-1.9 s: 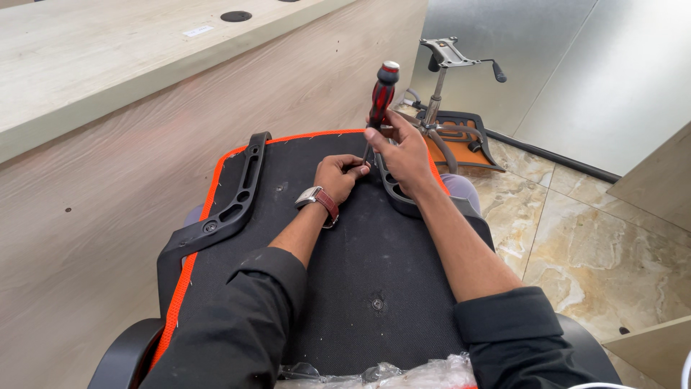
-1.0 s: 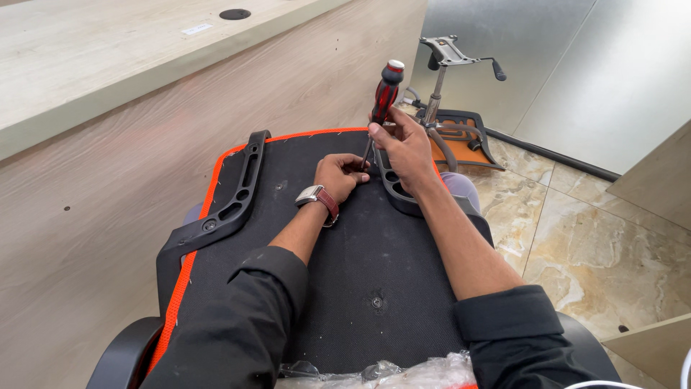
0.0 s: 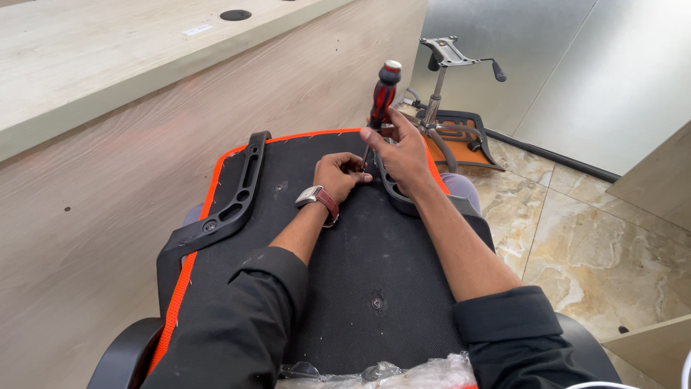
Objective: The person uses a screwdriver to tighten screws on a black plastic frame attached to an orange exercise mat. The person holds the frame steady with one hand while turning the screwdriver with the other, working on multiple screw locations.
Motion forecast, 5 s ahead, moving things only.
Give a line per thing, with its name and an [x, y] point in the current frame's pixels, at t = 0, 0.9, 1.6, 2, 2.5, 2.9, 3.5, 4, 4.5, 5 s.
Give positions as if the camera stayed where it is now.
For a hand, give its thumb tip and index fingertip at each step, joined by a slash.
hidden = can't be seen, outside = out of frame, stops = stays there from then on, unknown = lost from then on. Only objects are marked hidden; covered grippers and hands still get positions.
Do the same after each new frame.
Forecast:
red and black screwdriver: [381, 104] [384, 104] [385, 106] [387, 103] [401, 103] [394, 104] [386, 101] stops
right hand: [362, 133]/[371, 110] [364, 133]/[373, 109] [364, 141]/[370, 119] [364, 139]/[371, 121] [371, 133]/[384, 115] [370, 132]/[380, 109] [371, 128]/[377, 104] [367, 128]/[373, 108] [369, 128]/[377, 110] [369, 127]/[380, 109]

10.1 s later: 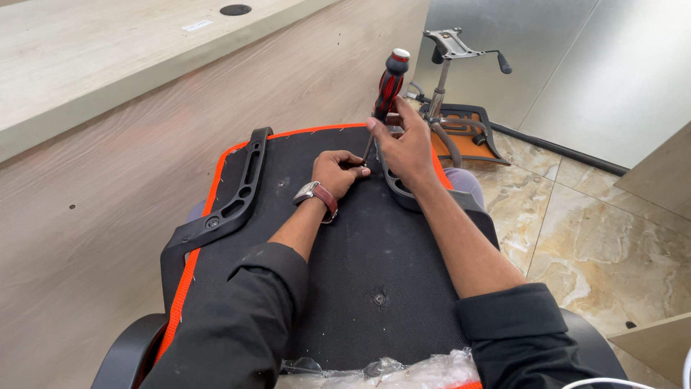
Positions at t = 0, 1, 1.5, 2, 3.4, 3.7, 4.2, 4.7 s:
right hand: [370, 122]/[379, 100] [363, 127]/[378, 107] [366, 125]/[381, 100] [362, 127]/[377, 114] [363, 126]/[375, 111] [366, 125]/[377, 97] [363, 125]/[377, 107] [365, 126]/[380, 111]

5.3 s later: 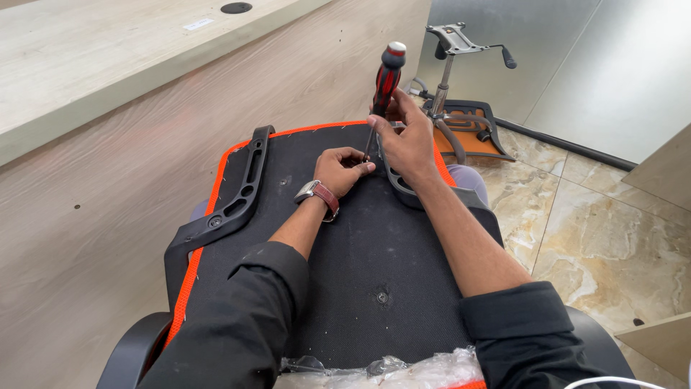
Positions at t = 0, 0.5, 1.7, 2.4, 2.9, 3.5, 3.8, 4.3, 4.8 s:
right hand: [370, 118]/[384, 86] [373, 116]/[383, 91] [364, 117]/[379, 109] [368, 116]/[378, 96] [367, 116]/[379, 93] [363, 121]/[377, 97] [372, 121]/[374, 84] [377, 113]/[376, 87] [360, 115]/[377, 100]

